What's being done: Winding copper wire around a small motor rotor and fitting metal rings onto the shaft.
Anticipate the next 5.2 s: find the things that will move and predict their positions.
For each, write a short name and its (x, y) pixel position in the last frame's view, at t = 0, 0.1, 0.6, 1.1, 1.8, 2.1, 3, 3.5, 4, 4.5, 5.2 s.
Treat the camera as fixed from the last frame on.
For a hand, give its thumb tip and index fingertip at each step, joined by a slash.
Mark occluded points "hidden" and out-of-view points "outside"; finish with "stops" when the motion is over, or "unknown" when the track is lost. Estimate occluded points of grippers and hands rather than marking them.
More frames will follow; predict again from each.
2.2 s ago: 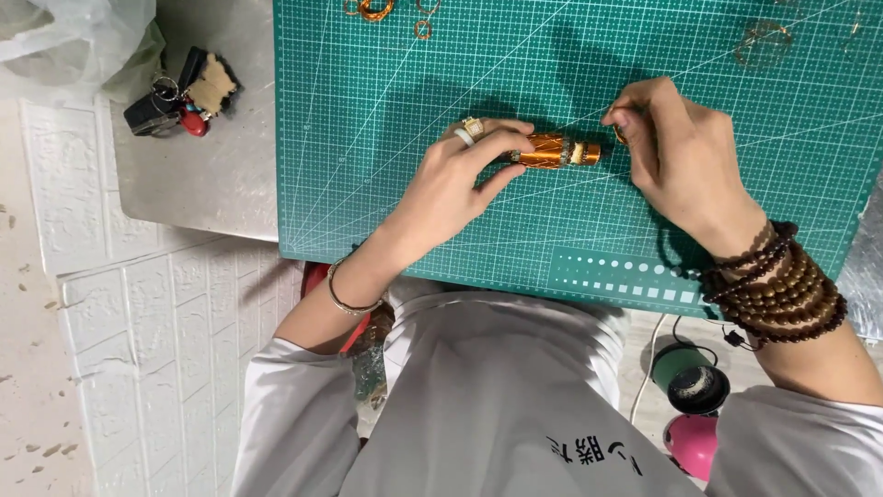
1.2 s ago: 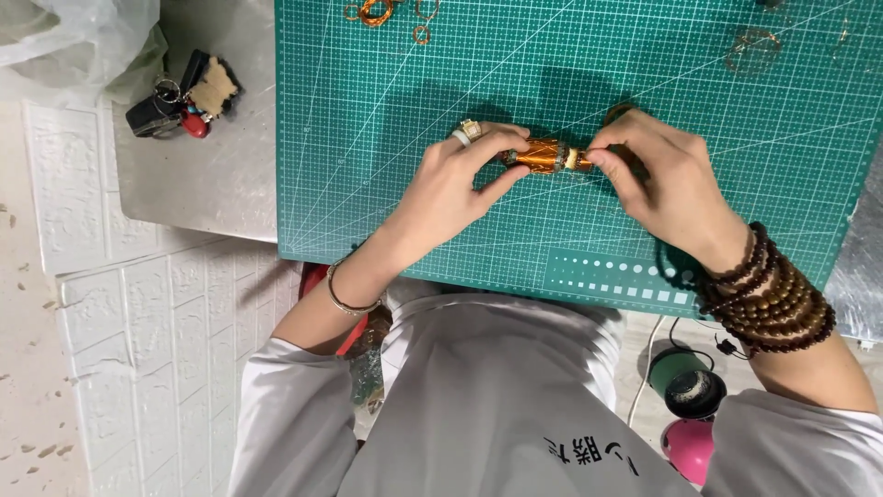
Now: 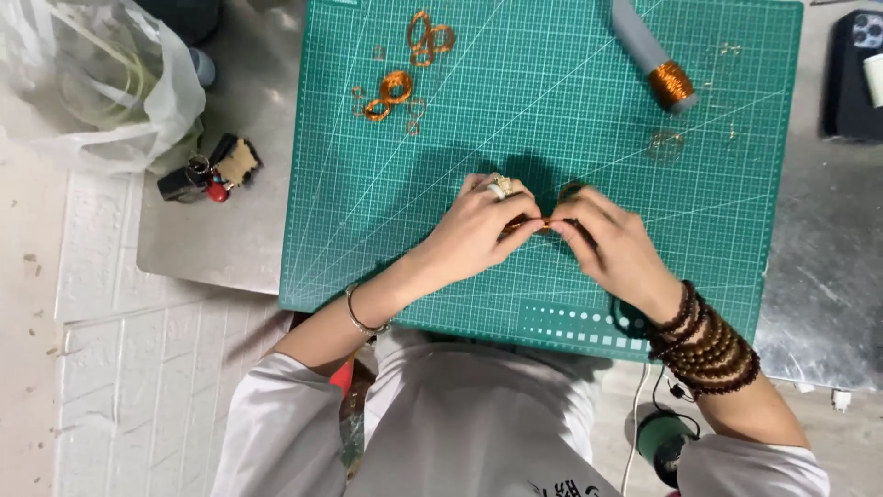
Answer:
left hand: (536, 225)/(533, 223) (535, 225)/(533, 225) (525, 222)/(524, 226) (516, 219)/(521, 224) (530, 219)/(531, 225) (523, 219)/(529, 223) (535, 219)/(533, 219) (538, 221)/(536, 222) (533, 222)/(535, 223) (530, 217)/(528, 219) (521, 216)/(518, 223)

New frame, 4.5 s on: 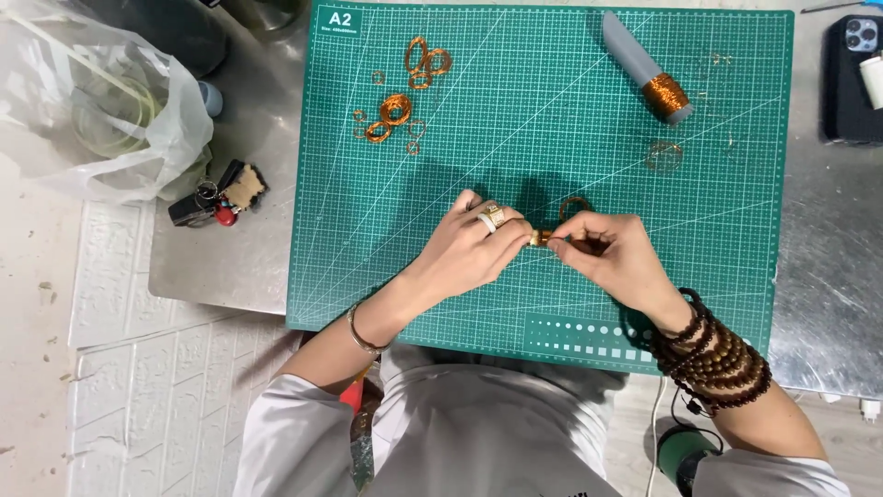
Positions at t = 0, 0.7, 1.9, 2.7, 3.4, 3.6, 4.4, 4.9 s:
copper-wound motor rotor: (517, 236) (516, 239) (509, 242) (527, 182) (526, 184) (524, 182) stops
small copper wire coil: (575, 211) (575, 211) (588, 234) (604, 186) (600, 182) (596, 186) (595, 175) (595, 175)
left hand: (527, 233)/(526, 235) (519, 232)/(516, 239) (514, 260)/(512, 228) (519, 202)/(518, 170) (515, 202)/(523, 166) (514, 202)/(520, 167) stops
right hand: (553, 248)/(550, 246) (555, 251)/(548, 245) (553, 238)/(548, 231) (569, 188)/(563, 183) (577, 164)/(578, 168) (564, 181)/(564, 179) (561, 191)/(560, 186) (553, 179)/(542, 175)

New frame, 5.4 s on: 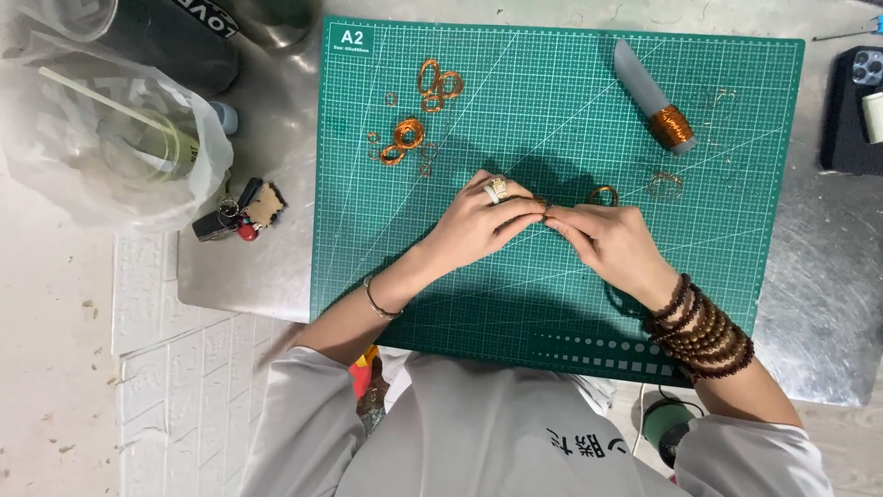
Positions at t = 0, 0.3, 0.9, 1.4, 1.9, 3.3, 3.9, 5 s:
left hand: (539, 216)/(541, 213) (537, 214)/(543, 212) (526, 212)/(535, 211) (520, 214)/(527, 193) stops
right hand: (555, 219)/(541, 214) (559, 218)/(553, 216) (566, 219)/(561, 214) (570, 213)/(569, 209) (568, 214)/(571, 211) (562, 214)/(563, 215) (555, 215)/(559, 209) (555, 213)/(558, 207)

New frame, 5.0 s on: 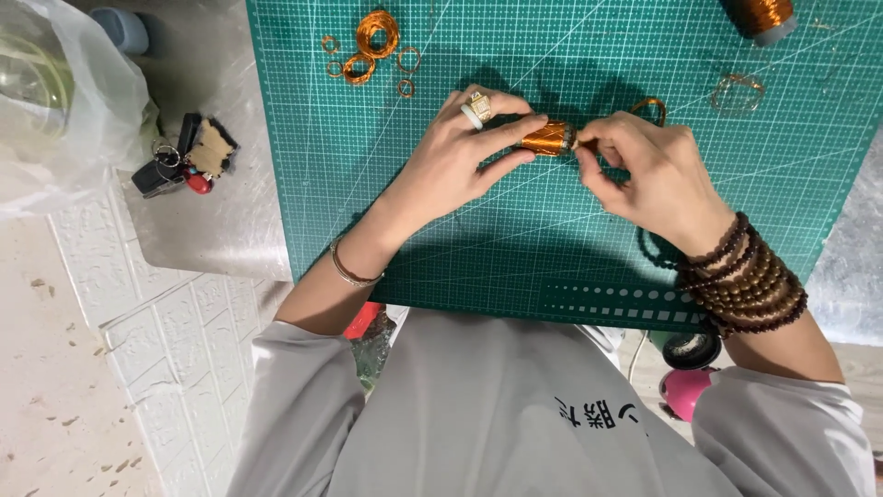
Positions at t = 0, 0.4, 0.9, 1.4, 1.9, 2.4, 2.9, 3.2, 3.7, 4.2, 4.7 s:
right hand: (580, 146)/(585, 136) (588, 144)/(589, 146) (589, 137)/(584, 138) (584, 139)/(584, 138) (591, 143)/(592, 149) (587, 137)/(594, 151) (582, 142)/(588, 154) (580, 142)/(587, 155) (585, 138)/(584, 146) (578, 137)/(581, 143) (591, 143)/(593, 146)

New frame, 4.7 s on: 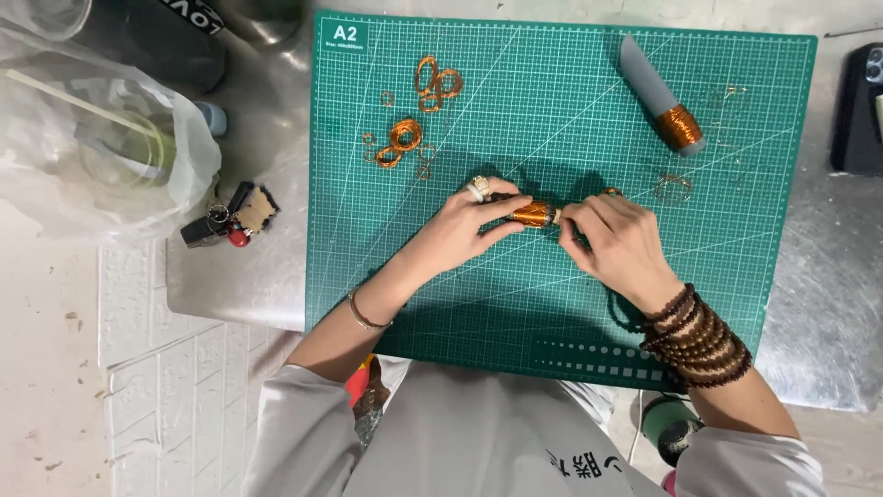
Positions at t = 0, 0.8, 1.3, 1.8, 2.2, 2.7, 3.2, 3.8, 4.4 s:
left hand: (519, 228)/(526, 203) (520, 227)/(525, 202) (518, 226)/(522, 202) (517, 226)/(521, 202) (517, 227)/(521, 204) (518, 225)/(522, 202) (518, 228)/(524, 204) (529, 230)/(548, 217) (528, 229)/(551, 217)

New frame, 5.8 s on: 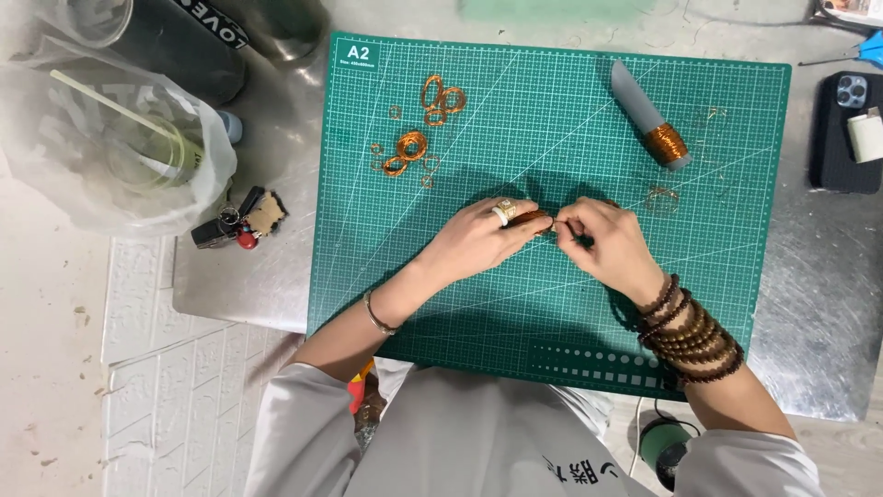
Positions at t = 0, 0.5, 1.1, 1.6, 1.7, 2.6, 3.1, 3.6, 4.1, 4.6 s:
left hand: (530, 236)/(546, 221) (530, 238)/(547, 223) (530, 235)/(546, 221) (530, 235)/(542, 214) (530, 236)/(541, 214) stops

